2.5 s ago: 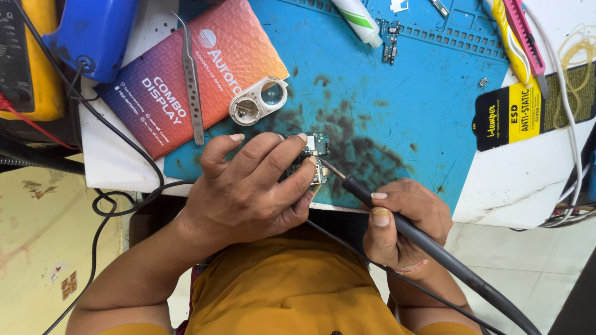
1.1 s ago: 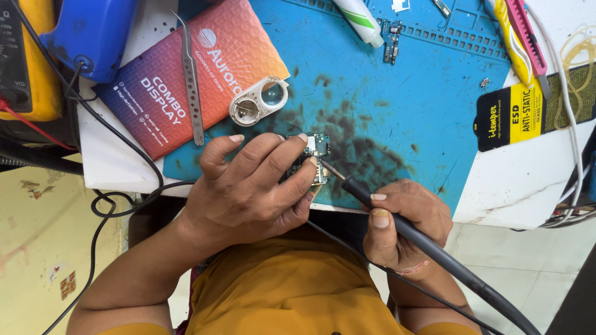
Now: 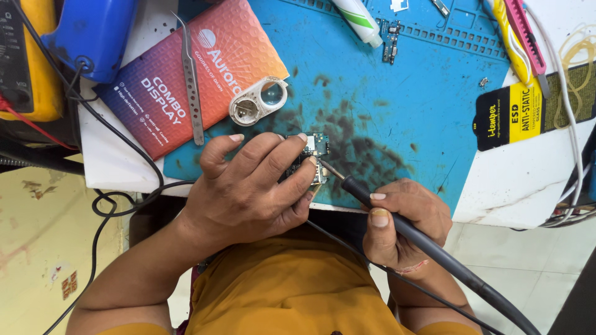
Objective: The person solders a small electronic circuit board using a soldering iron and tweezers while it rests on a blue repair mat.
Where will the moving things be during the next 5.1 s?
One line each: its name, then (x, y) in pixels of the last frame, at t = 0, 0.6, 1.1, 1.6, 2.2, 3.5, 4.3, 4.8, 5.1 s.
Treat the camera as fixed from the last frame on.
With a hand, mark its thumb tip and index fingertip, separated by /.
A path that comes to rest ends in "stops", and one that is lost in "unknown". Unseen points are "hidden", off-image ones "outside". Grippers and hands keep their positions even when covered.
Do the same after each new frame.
black-handled soldering iron: (400, 224) (401, 225) (417, 231) (411, 223) (411, 215) (417, 227) (411, 229) (408, 225) (408, 224)
small phone circuit board with metal shields: (310, 159) (310, 160) (311, 160) (313, 164) (317, 163) (325, 165) (328, 157) stops
left hand: (311, 189)/(307, 162) (311, 189)/(308, 163) (310, 188)/(307, 162) (318, 188)/(310, 137) (312, 188)/(325, 135) (325, 191)/(326, 137) (316, 187)/(309, 165) stops
right hand: (377, 203)/(384, 197) (378, 204)/(384, 197) (398, 213)/(401, 198) (395, 212)/(408, 194) (394, 208)/(408, 187) (402, 217)/(415, 200) (389, 205)/(398, 199) (385, 200)/(395, 195) (383, 201)/(395, 195)

